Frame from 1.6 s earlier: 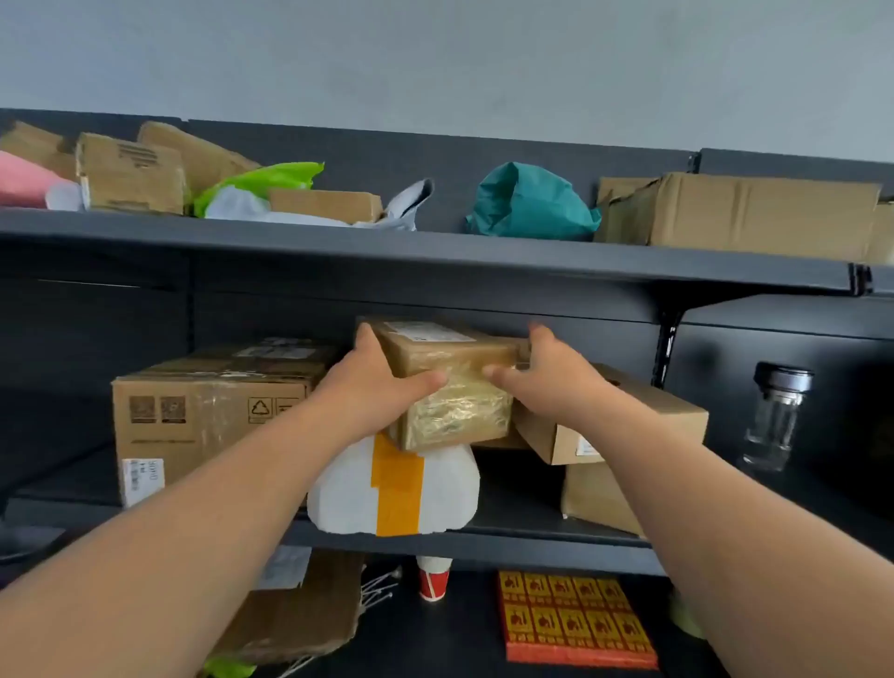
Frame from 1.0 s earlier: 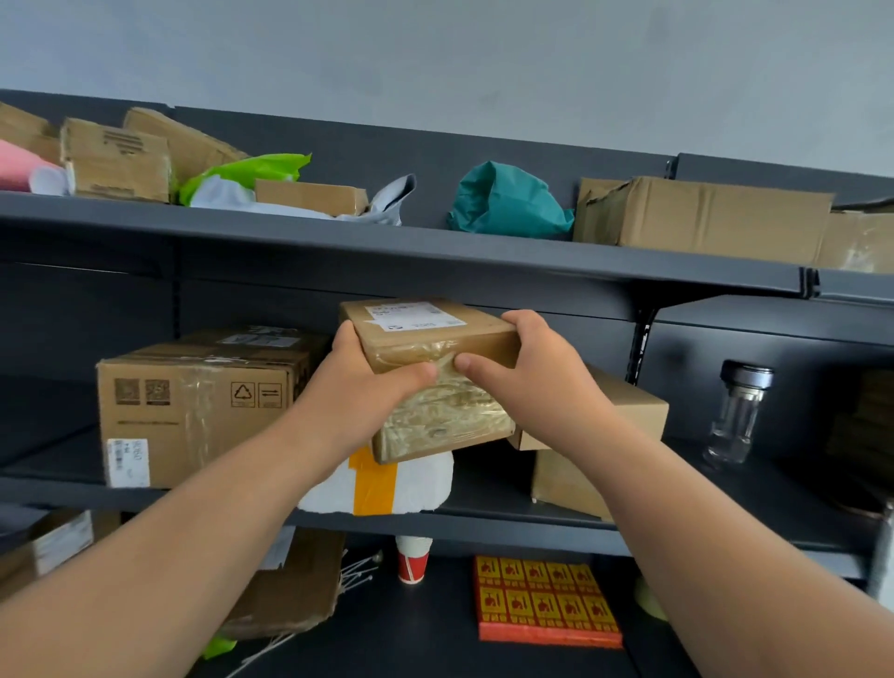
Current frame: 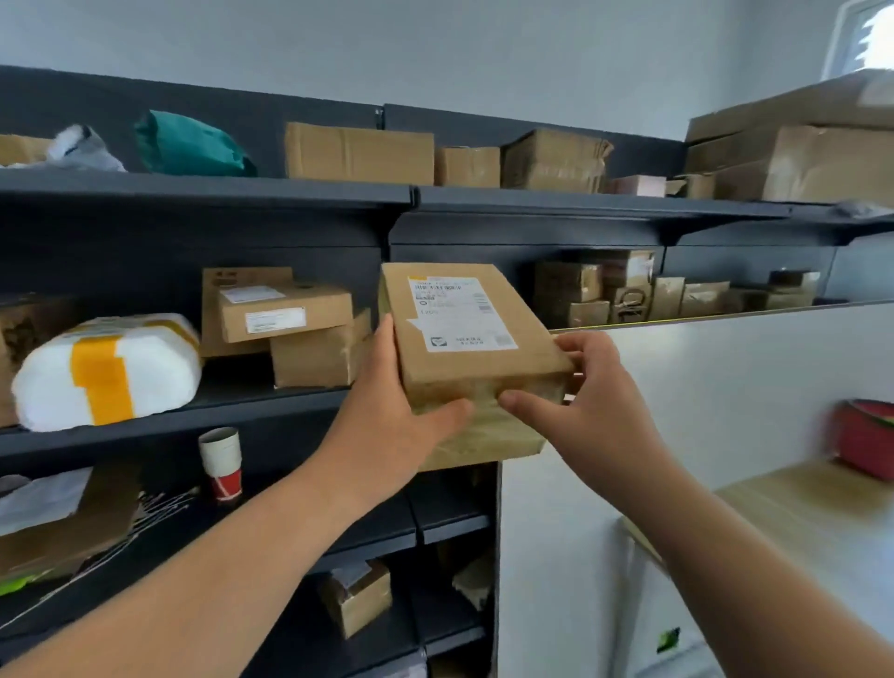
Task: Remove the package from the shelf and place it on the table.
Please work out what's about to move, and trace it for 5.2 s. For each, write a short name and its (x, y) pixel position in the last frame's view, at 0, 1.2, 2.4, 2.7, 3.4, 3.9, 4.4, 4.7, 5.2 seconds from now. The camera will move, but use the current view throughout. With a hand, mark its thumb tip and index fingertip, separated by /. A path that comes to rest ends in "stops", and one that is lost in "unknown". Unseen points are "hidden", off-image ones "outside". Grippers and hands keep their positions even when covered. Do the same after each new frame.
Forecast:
small cardboard box wrapped in glossy tape: (468, 361) (741, 474) (848, 493) (841, 476) (849, 474) stops
left hand: (479, 402)/(441, 309) (706, 482)/(713, 432) (828, 493)/(814, 458) (807, 462)/(790, 441) (768, 433)/(760, 400) (666, 380)/(654, 336) (499, 344)/(477, 292) (408, 343)/(376, 296) (275, 306)/(199, 278)
right hand: (498, 393)/(546, 341) (733, 486)/(765, 461) (856, 499)/(878, 493) (840, 481)/(864, 486) (802, 441)/(816, 422) (694, 385)/(705, 356) (525, 342)/(533, 306) (427, 345)/(431, 307) (335, 302)/(355, 277)

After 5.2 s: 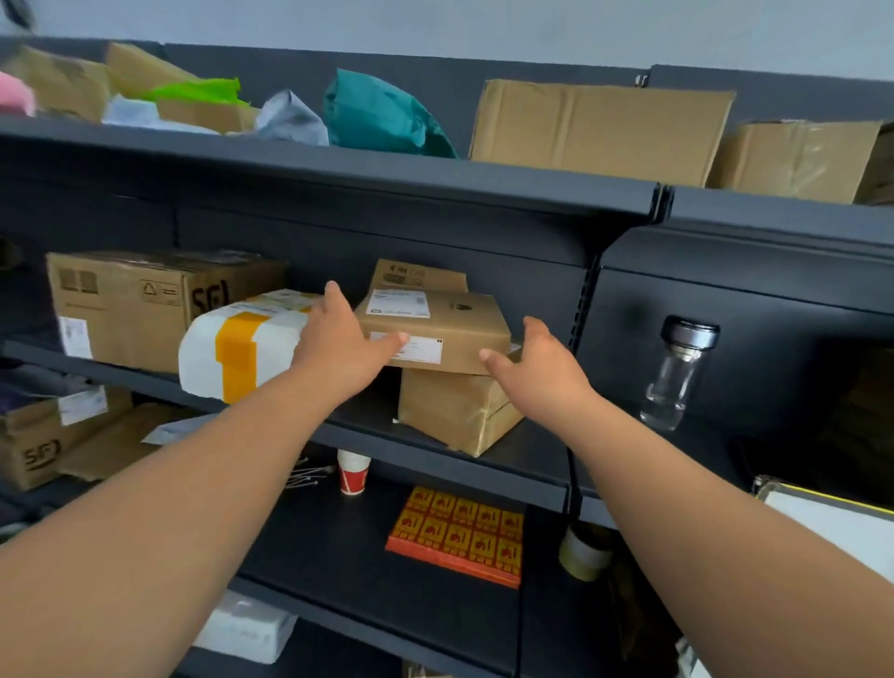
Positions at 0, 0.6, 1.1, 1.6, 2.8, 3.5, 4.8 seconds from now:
flat cardboard box with logo: (433, 328) (508, 334) (865, 487) outside outside outside outside
left hand: (404, 331)/(333, 277) (452, 356)/(428, 313) (746, 535)/(716, 440) outside outside outside outside/(742, 498)
right hand: (482, 345)/(527, 311) (565, 362)/(608, 328) outside unknown

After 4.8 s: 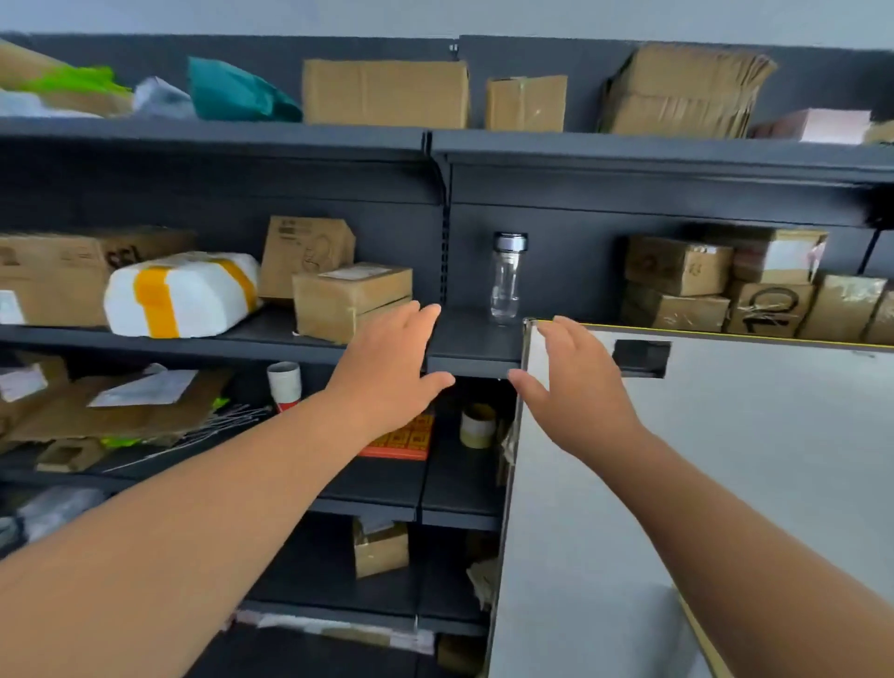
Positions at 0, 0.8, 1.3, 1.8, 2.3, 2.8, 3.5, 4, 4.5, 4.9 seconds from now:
small cardboard box with handwriting: (349, 302) (349, 302) (359, 300) (357, 303) (449, 336) (781, 556) outside outside outside outside
left hand: (456, 370)/(435, 293) (326, 298)/(283, 262) (326, 246)/(306, 270) (335, 325)/(313, 284) (396, 425)/(372, 333) (770, 649)/(741, 524) outside outside outside/(883, 543) (740, 512)/(697, 444)
right hand: (511, 365)/(539, 317) (355, 299)/(385, 275) (339, 298)/(379, 277) (345, 326)/(375, 274) (401, 431)/(448, 350) outside/(861, 609) outside outside outside (787, 528)/(799, 479)

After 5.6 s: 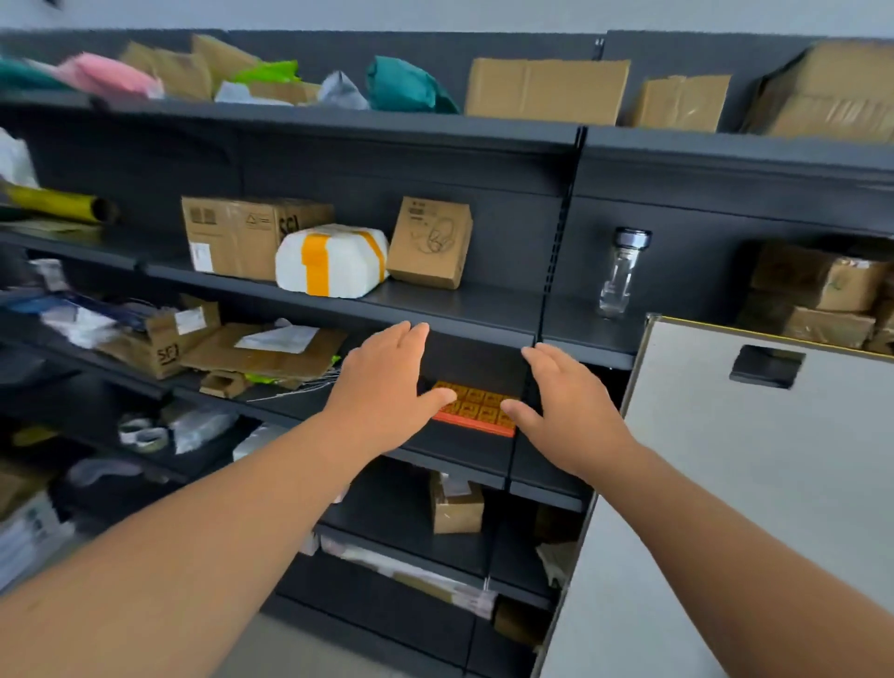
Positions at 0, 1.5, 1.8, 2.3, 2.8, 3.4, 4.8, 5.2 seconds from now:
white foam package with orange tape: (331, 261) (327, 258) (320, 251) (403, 286) (698, 551) outside outside outside
left hand: (459, 384)/(426, 310) (304, 263)/(277, 233) (287, 263)/(266, 233) (341, 316)/(320, 263) (594, 571)/(589, 475) (849, 647)/(838, 568) outside outside
right hand: (500, 397)/(524, 338) (321, 268)/(358, 243) (312, 266)/(346, 232) (375, 329)/(427, 282) (658, 640)/(818, 632) outside outside outside

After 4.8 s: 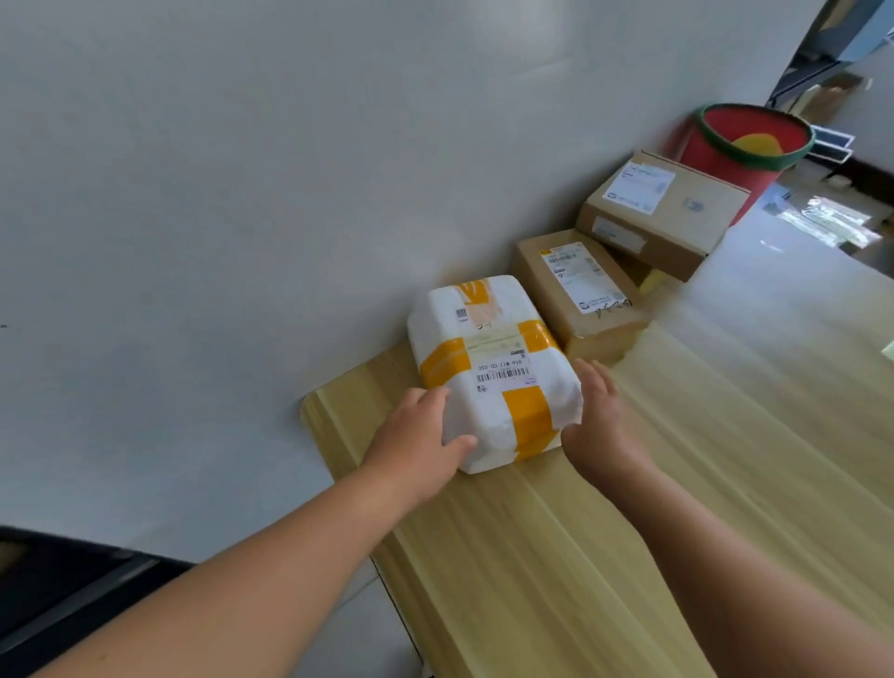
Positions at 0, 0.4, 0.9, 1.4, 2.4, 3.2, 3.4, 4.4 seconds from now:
white foam package with orange tape: (494, 369) (505, 347) stops
left hand: (476, 426)/(446, 377) (272, 437)/(230, 362) unknown
right hand: (578, 427)/(578, 360) (364, 395)/(380, 318) unknown

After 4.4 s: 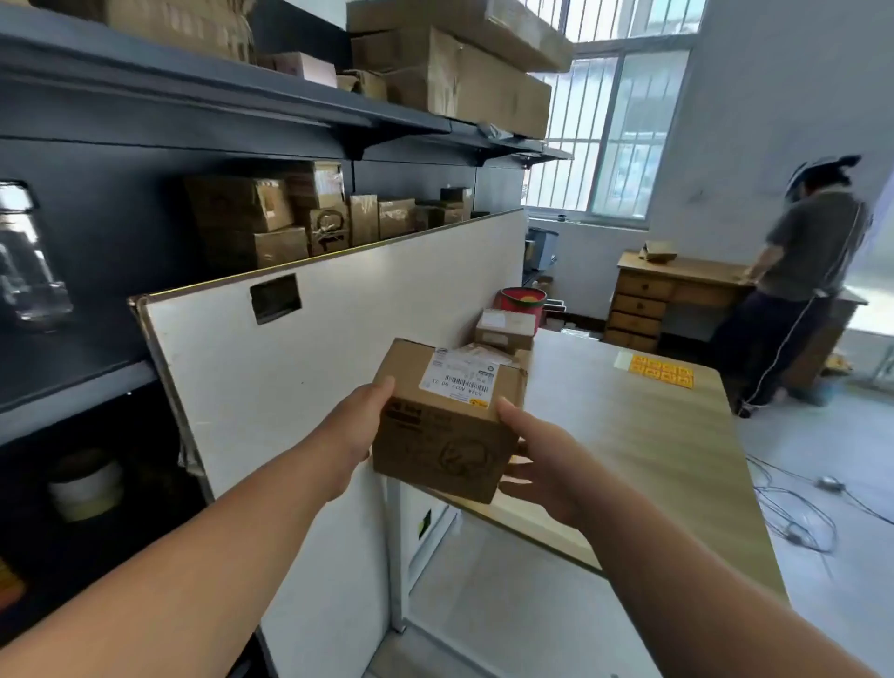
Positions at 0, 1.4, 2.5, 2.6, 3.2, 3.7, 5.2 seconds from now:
cardboard box with headphones drawing: (447, 419) (428, 407) (401, 428) stops
left hand: (387, 373)/(402, 385) (404, 377)/(382, 377) outside outside unknown
right hand: (496, 402)/(483, 426) (447, 395)/(457, 390) (10, 604)/(8, 502) outside unknown

